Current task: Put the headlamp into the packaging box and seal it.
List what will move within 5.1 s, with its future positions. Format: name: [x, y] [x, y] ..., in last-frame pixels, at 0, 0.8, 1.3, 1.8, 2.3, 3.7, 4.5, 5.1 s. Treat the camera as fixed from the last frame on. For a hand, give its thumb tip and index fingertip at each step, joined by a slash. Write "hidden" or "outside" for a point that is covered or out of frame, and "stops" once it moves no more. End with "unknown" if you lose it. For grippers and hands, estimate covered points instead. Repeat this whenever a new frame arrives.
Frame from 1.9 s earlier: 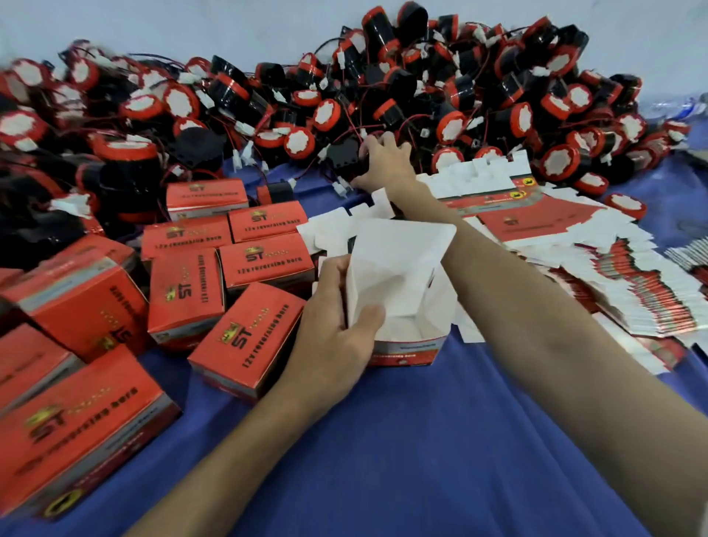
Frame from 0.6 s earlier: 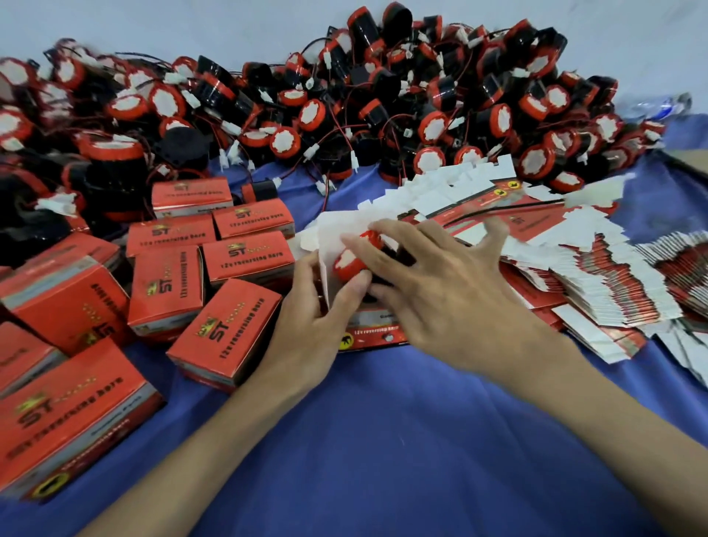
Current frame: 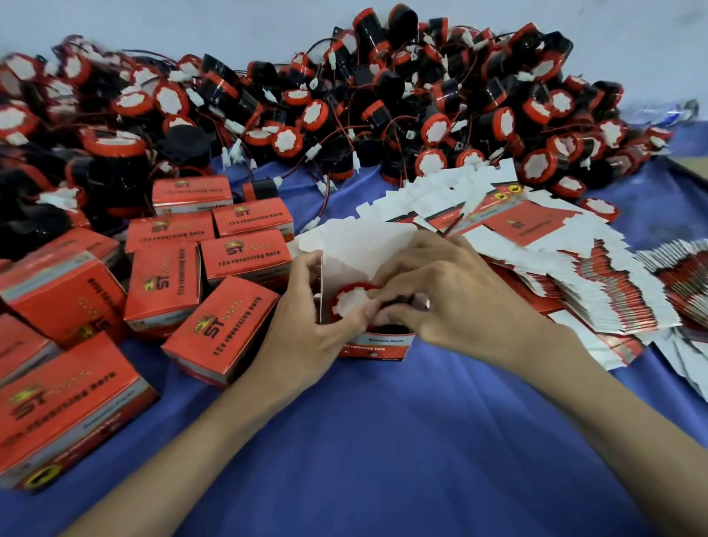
red packaging box: [367, 310] [373, 311] [372, 309] [367, 308] [354, 302] [358, 303] [347, 297] [351, 299]
red and black wired headlamp: [356, 304] [359, 317] [357, 316] [359, 316] [348, 312] [353, 319] [347, 311] [350, 313]
left hand: [382, 307]/[345, 254] [385, 312]/[352, 251] [382, 315]/[341, 246] [389, 320]/[349, 260] [373, 313]/[346, 261] [318, 273]/[359, 283] [318, 282]/[361, 250] [338, 270]/[360, 265]
right hand: [372, 308]/[369, 306] [402, 240]/[448, 213] [415, 238]/[427, 241] [389, 277]/[376, 281] [367, 292]/[362, 291] [325, 324]/[352, 288] [336, 325]/[331, 305] [346, 323]/[346, 326]

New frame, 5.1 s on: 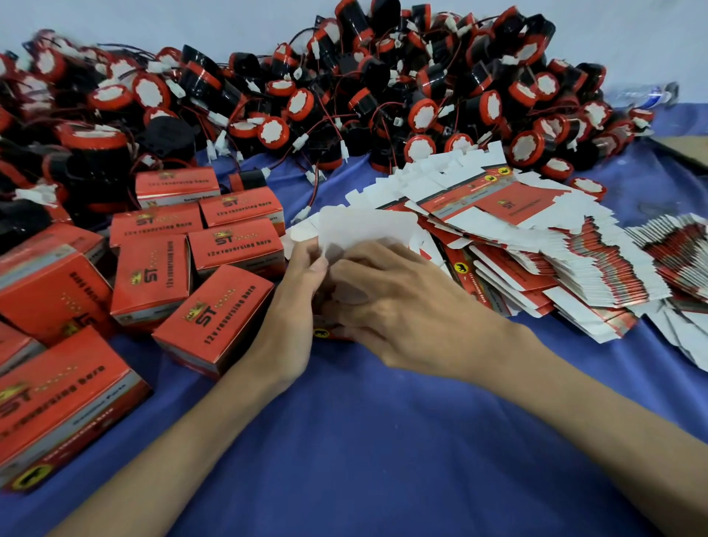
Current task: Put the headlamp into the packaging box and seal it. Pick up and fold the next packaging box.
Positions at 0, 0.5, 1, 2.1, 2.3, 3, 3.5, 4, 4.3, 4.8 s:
red packaging box: [345, 282] [358, 292] [356, 297] [368, 298] [371, 296] [368, 293] [333, 247] [135, 223] stops
red packaging box: hidden hidden hidden [371, 248] [371, 248] [371, 248] [371, 248] [360, 265] [367, 268] [380, 265]
left hand: [331, 254]/[353, 248] [350, 286]/[346, 244] [337, 274]/[345, 246] [370, 297]/[371, 257] [371, 307]/[365, 259] [369, 302]/[360, 260] [357, 262]/[367, 242] [362, 311]/[353, 290] [383, 306]/[345, 255] [361, 281]/[319, 223]
right hand: [341, 307]/[341, 311] [397, 270]/[394, 275] [371, 276]/[379, 248] [378, 299]/[367, 262] [375, 314]/[374, 260] [387, 309]/[379, 297] [410, 250]/[412, 247] [375, 293]/[375, 245] [418, 243]/[428, 213] [459, 224]/[442, 199]

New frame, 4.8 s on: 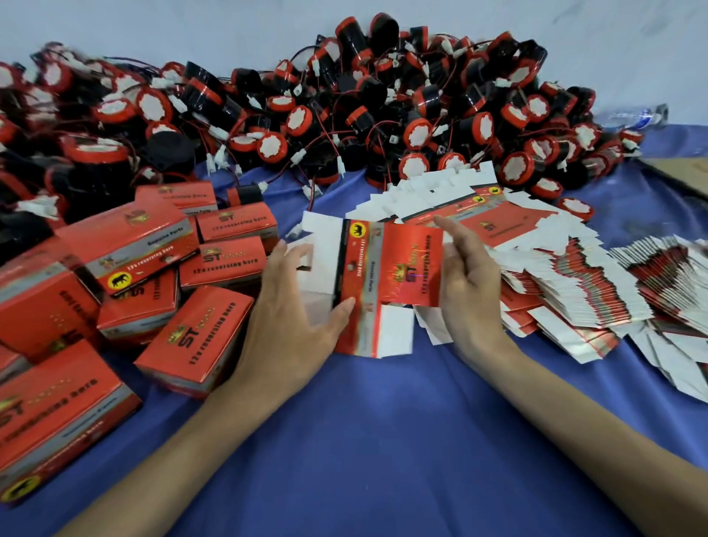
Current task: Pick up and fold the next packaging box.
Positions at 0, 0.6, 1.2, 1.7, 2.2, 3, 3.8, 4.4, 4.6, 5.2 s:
red packaging box: [371, 282] [364, 317] [354, 322] [363, 319] [361, 325] [354, 343] [363, 334] [366, 336] [364, 332] [368, 315]
left hand: [352, 297]/[312, 241] [313, 297]/[354, 301] [319, 260]/[358, 278] [336, 298]/[363, 282] [339, 316]/[363, 285] [343, 311]/[359, 290] [326, 301]/[334, 294] [336, 279]/[307, 287] [323, 299]/[331, 300] [344, 330]/[363, 288]
right hand: [448, 244]/[432, 219] [412, 259]/[399, 231] [409, 264]/[398, 237] [415, 260]/[401, 238] [423, 256]/[416, 224] [354, 384]/[322, 278] [353, 375]/[323, 310] [342, 371]/[336, 329] [340, 374]/[336, 325] [355, 340]/[351, 305]

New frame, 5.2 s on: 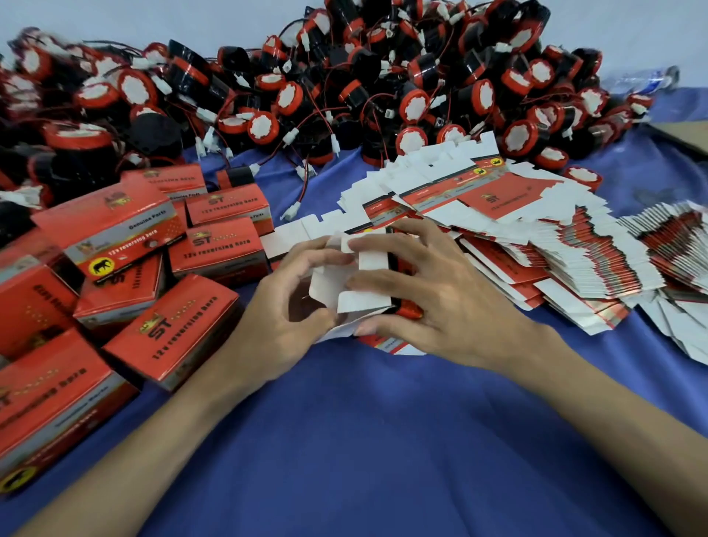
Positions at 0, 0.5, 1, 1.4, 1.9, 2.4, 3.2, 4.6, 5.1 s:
red packaging box: [365, 293] [362, 295] [363, 289] [368, 302] [375, 308] [365, 306] [359, 331] [362, 329] [362, 335]
left hand: [341, 310]/[359, 266] [347, 302]/[344, 254] [347, 287]/[337, 260] [348, 293]/[322, 302] [363, 295]/[332, 310] [339, 284]/[340, 271] [392, 369]/[379, 268] [349, 284]/[344, 270] [347, 275]/[346, 270]
right hand: [352, 319]/[348, 284] [353, 313]/[370, 301] [361, 283]/[378, 284] [353, 299]/[363, 276] [362, 297]/[379, 287] [344, 315]/[347, 224] [383, 308]/[356, 299] [355, 275]/[354, 258] [359, 271]/[357, 268]

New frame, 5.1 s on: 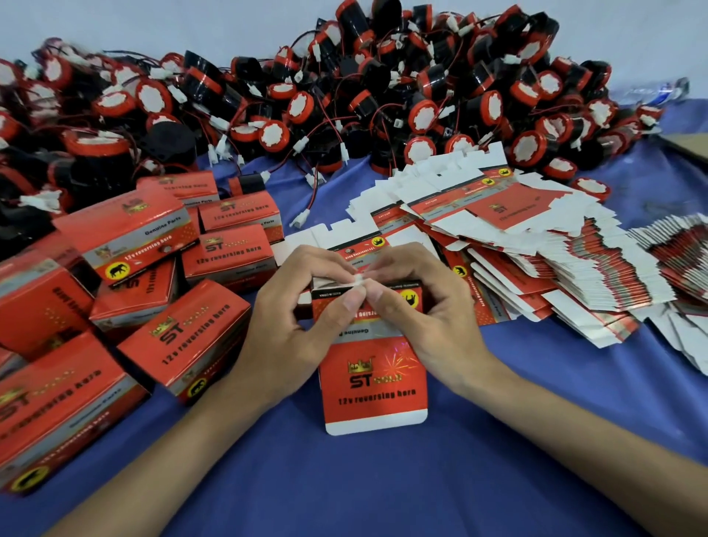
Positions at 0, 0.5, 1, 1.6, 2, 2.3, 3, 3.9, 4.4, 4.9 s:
red packaging box: [371, 343] [364, 352] [362, 347] [357, 332] [337, 340] [357, 371] [349, 346] [334, 278] [340, 275] [341, 273]
left hand: [357, 283]/[355, 278] [350, 285]/[342, 307] [345, 286]/[360, 279] [347, 280]/[345, 266] [321, 261]/[334, 274] [340, 287]/[345, 306] [324, 266]/[339, 292] [316, 269]/[329, 247] [315, 297]/[332, 258] [326, 278]/[324, 255]
right hand: [368, 279]/[367, 277] [358, 288]/[361, 302] [362, 291]/[354, 262] [366, 281]/[369, 264] [361, 330]/[352, 263] [366, 312]/[354, 314] [360, 296]/[347, 277] [342, 326]/[358, 231] [373, 280]/[361, 245] [386, 151]/[379, 177]

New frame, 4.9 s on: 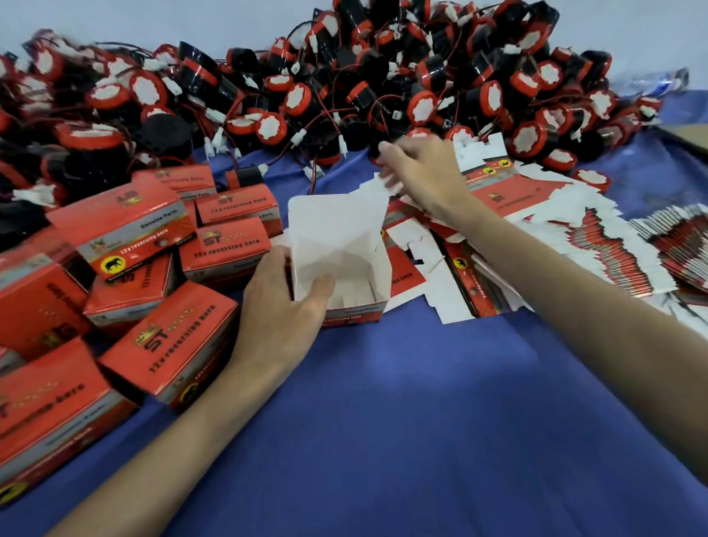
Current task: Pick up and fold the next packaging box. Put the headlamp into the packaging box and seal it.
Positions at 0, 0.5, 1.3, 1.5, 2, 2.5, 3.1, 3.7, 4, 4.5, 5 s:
red packaging box: [341, 266] [339, 263] [326, 257] [326, 256] [332, 257] [330, 288] [335, 268] [336, 261] [336, 260] [335, 256] [325, 247]
red and black wired headlamp: [379, 151] [364, 164] [425, 307] [426, 326] [433, 304] [345, 239] [338, 263] [327, 276] [325, 278] [324, 277] [332, 275]
left hand: [326, 271]/[323, 248] [323, 274]/[322, 253] [316, 273]/[296, 259] [316, 274]/[296, 259] [321, 274]/[309, 252] [340, 264]/[325, 264] [344, 300]/[329, 254] [355, 287]/[319, 256] [350, 277]/[321, 249] [352, 275]/[322, 252] [340, 288]/[329, 255]
right hand: [385, 142]/[379, 169] [378, 166]/[371, 158] [477, 211]/[484, 198] [380, 277]/[400, 264] [425, 349]/[410, 256] [327, 263]/[343, 201] [341, 287]/[325, 225] [377, 259]/[379, 258] [373, 259]/[388, 282] [358, 196]/[364, 210] [309, 267]/[312, 246]

